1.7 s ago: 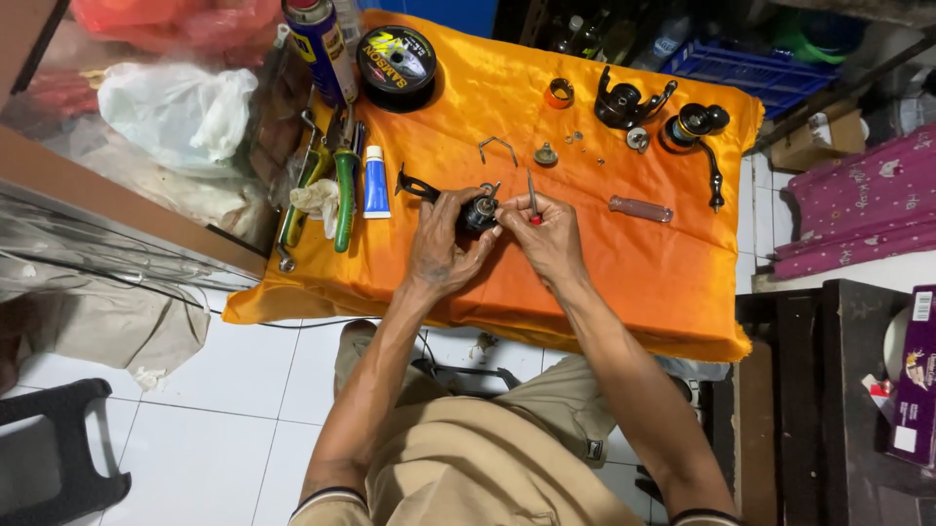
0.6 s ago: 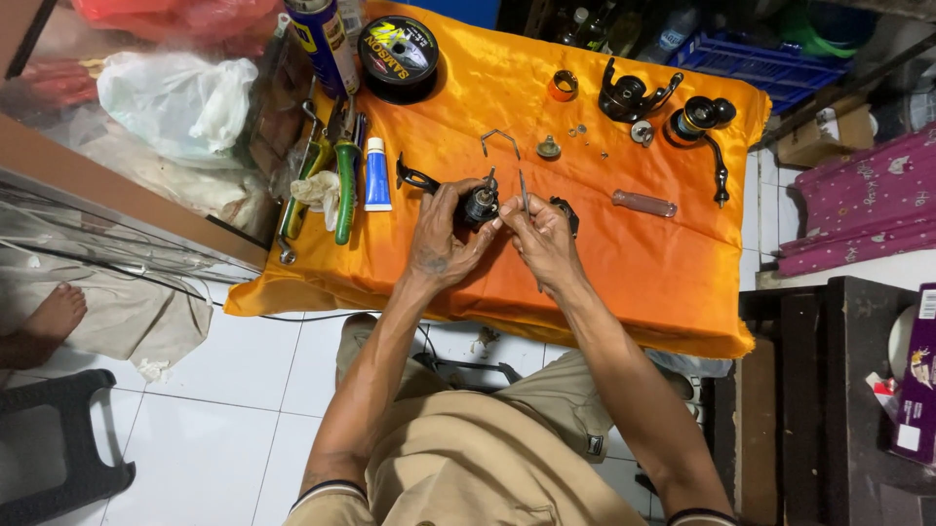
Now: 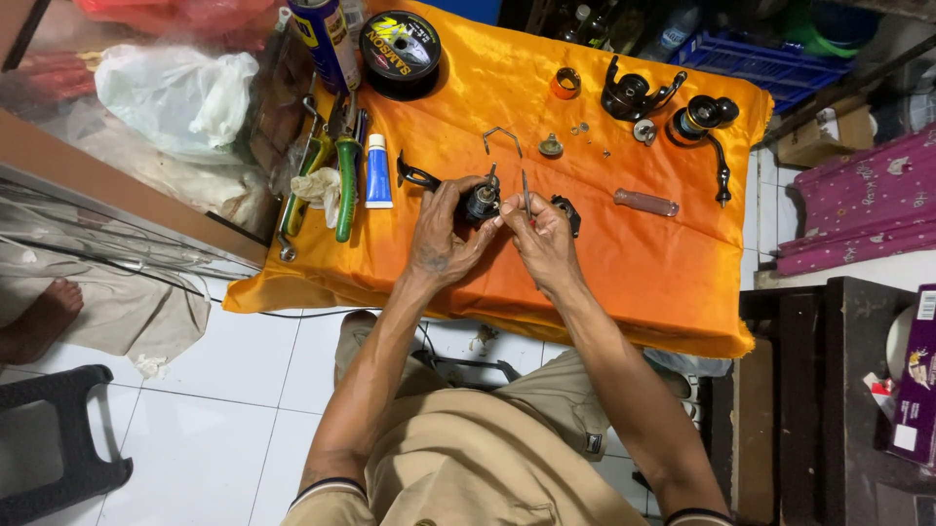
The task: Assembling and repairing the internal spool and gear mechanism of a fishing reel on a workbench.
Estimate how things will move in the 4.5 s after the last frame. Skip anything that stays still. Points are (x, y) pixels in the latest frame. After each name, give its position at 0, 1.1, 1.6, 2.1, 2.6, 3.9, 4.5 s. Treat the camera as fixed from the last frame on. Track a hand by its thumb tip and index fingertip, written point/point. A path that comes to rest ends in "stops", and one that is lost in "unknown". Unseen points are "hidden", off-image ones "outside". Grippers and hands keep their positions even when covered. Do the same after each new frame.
thin metal tool with red handle: (528, 209) (531, 213) (532, 209) (533, 215) (532, 217) (532, 215) (529, 229)

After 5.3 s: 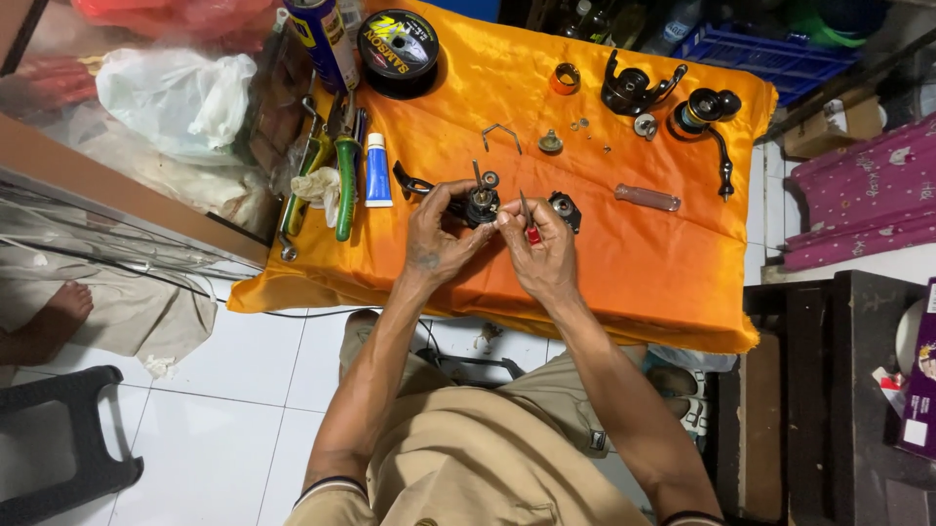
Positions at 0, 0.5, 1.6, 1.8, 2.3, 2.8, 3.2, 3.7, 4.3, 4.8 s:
black fishing reel body: (477, 206) (476, 205) (467, 193) (469, 190) (471, 187) (465, 202) (460, 211) (453, 208) stops
thin metal tool with red handle: (529, 225) (533, 230) (572, 246) (585, 245) (602, 247) (593, 250) (565, 245) (552, 227) stops
left hand: (496, 220)/(476, 183) (495, 220)/(475, 181) (488, 205)/(465, 166) (486, 206)/(467, 167) (482, 200)/(467, 168) (471, 222)/(465, 183) (470, 231)/(464, 189) (454, 219)/(460, 185) (456, 222)/(463, 197) (458, 216)/(460, 204)
right hand: (500, 215)/(500, 213) (504, 217)/(504, 212) (545, 227)/(545, 221) (556, 222)/(557, 215) (576, 230)/(575, 227) (566, 231)/(565, 226) (541, 228)/(539, 224) (527, 220)/(525, 216) (530, 219)/(528, 215) (535, 219)/(532, 214)

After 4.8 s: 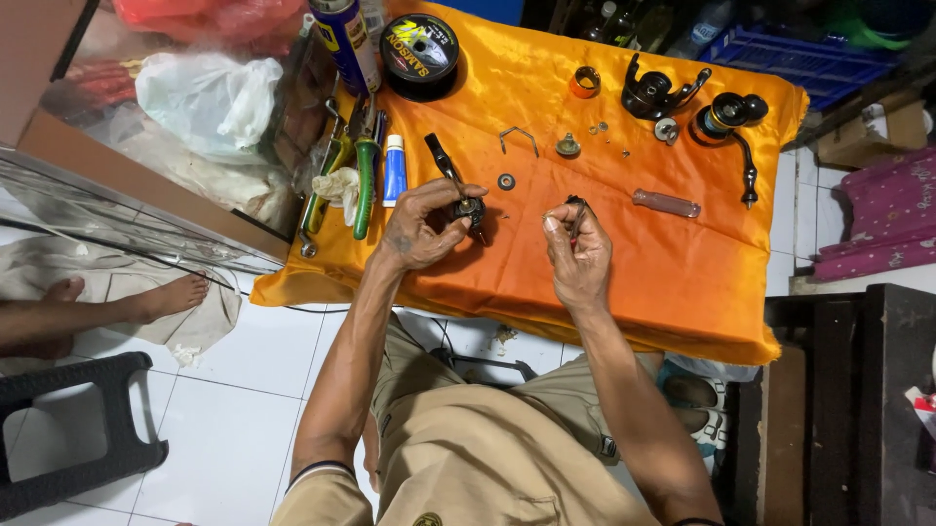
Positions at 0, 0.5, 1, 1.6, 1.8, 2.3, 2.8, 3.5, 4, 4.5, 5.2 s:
black fishing reel body: (467, 210) (468, 212) (464, 214) (469, 211) (471, 214) (472, 218) (468, 228) (490, 240) stops
thin metal tool with red handle: (573, 229) (574, 228) (573, 228) (562, 229) (562, 233) (556, 251) (545, 210) (598, 193) (595, 198) (584, 201) (570, 213)
tiny wire spring: hidden hidden hidden hidden hidden (522, 233) (529, 212) (542, 173) (549, 175) (543, 188) (528, 210)
left hand: (473, 216)/(475, 204) (472, 218)/(468, 213) (475, 229)/(469, 209) (466, 227)/(472, 184) (461, 231)/(467, 181) (435, 234)/(438, 235) (442, 245)/(436, 257) (525, 167)/(531, 142) (541, 164)/(543, 131) (536, 194)/(540, 176) (526, 217)/(522, 206)
right hand: (550, 221)/(547, 216) (548, 222)/(548, 217) (548, 221)/(547, 216) (541, 218)/(541, 216) (540, 221)/(540, 219) (529, 234)/(532, 231) (516, 188)/(514, 186) (565, 157)/(566, 149) (569, 155)/(565, 160) (549, 184)/(548, 187) (534, 210)/(533, 207)

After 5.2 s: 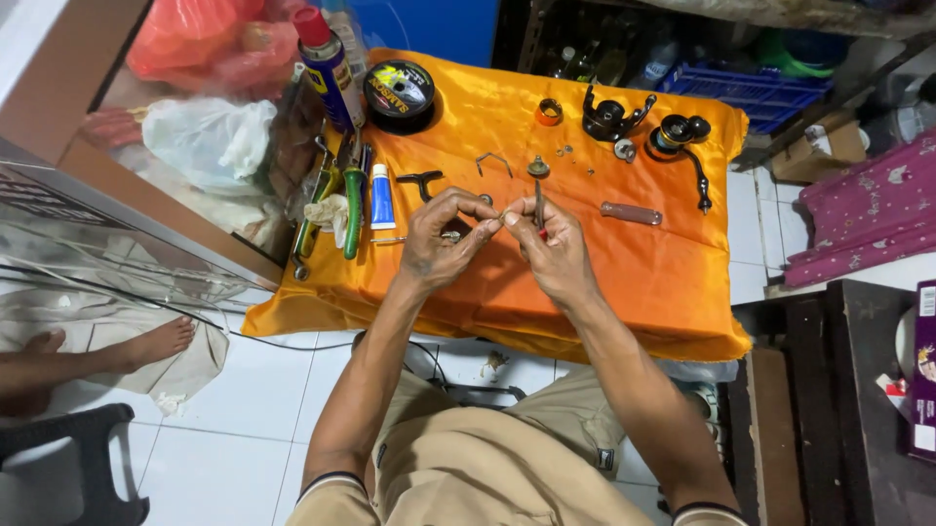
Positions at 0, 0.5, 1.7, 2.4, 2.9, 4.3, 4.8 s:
thin metal tool with red handle: (540, 218) (539, 226) (570, 187) (585, 173) (583, 180) (568, 188) (563, 189)
tiny wire spring: (502, 216) (498, 223) (524, 174) (530, 152) (527, 163) (522, 167) (516, 169)
left hand: (500, 221)/(496, 212) (497, 225)/(495, 221) (518, 179)/(512, 170) (522, 151)/(514, 146) (520, 161)/(515, 156) (513, 171)/(510, 168) (508, 174)/(505, 168)
right hand: (508, 217)/(507, 214) (500, 226)/(502, 220) (531, 174)/(531, 170) (538, 153)/(539, 146) (534, 164)/(534, 162) (524, 177)/(526, 173) (520, 177)/(522, 177)

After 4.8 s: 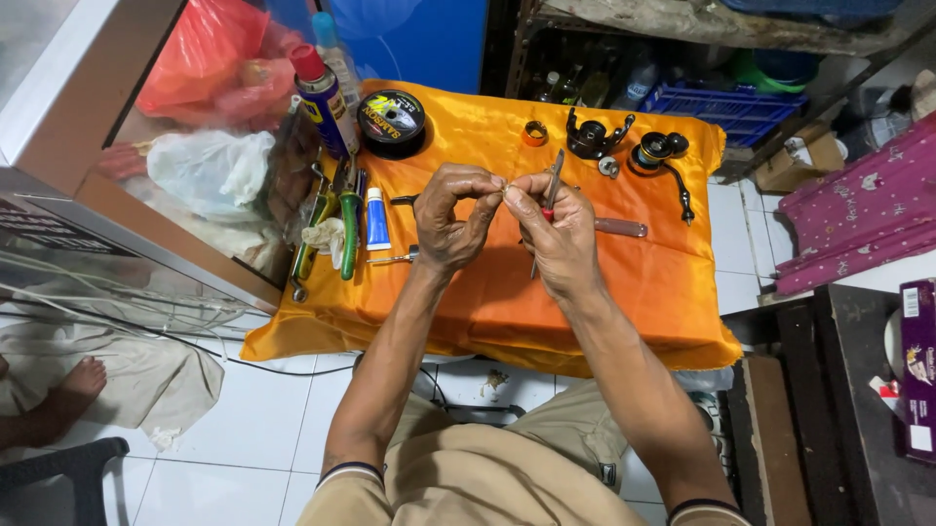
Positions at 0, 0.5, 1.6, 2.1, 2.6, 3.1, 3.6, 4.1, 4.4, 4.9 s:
thin metal tool with red handle: (550, 203) (543, 203) (526, 209) (523, 209) (521, 208) (518, 211) (518, 213) (526, 214) (541, 198) (556, 184)
tiny wire spring: (505, 186) (499, 190) (483, 202) (480, 208) (479, 207) (474, 205) (473, 202) (477, 201) (487, 185) (498, 172)
left hand: (497, 190)/(495, 185) (494, 194)/(490, 190) (476, 206)/(473, 200) (476, 206)/(474, 201) (475, 206)/(472, 203) (468, 208)/(468, 205) (463, 210)/(458, 198) (467, 209)/(463, 200) (474, 195)/(470, 184) (480, 174)/(484, 166)
right hand: (509, 193)/(511, 193) (506, 197)/(507, 199) (488, 206)/(492, 208) (487, 208)/(490, 211) (484, 207)/(487, 209) (480, 209)/(483, 208) (482, 208)/(483, 211) (487, 205)/(488, 208) (499, 188)/(499, 192) (504, 166)/(504, 167)

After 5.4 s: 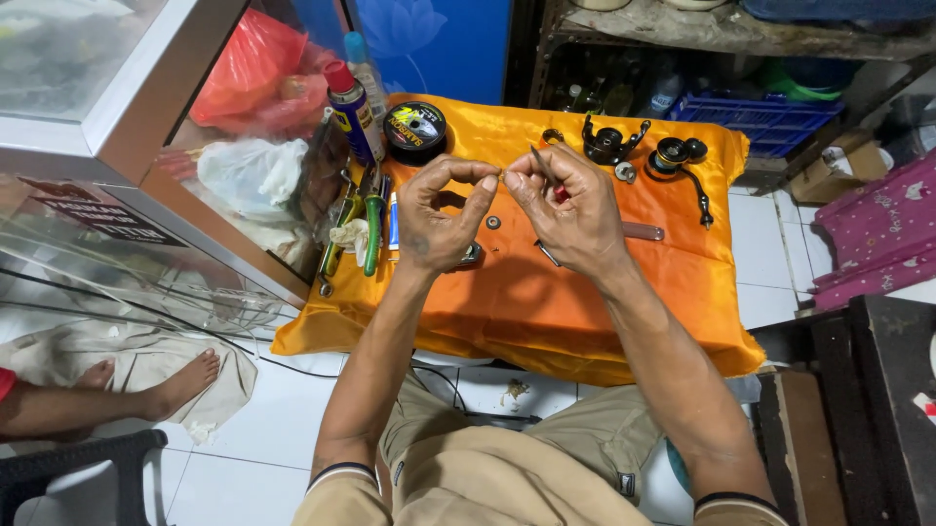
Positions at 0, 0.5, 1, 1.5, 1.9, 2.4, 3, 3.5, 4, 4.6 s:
thin metal tool with red handle: (553, 183) (554, 182) (555, 175) (544, 180) (541, 179) (541, 167) (530, 177) (525, 181) stops
tiny wire spring: (502, 172) (503, 173) (499, 170) (501, 172) (497, 173) (500, 174) (495, 185) stops
left hand: (494, 177)/(494, 169) (494, 171)/(497, 176) (488, 164)/(490, 171) (492, 167)/(492, 176) (483, 167)/(486, 176) (489, 171)/(485, 161) (490, 183)/(488, 180) (483, 188)/(485, 187) (485, 186)/(488, 186) (461, 191)/(459, 177)
right hand: (506, 172)/(509, 170) (512, 169)/(512, 168) (503, 174)/(509, 167) (507, 171)/(509, 167) (512, 173)/(507, 175) (510, 168)/(508, 172) (500, 185)/(499, 192) (496, 191)/(496, 199) stops

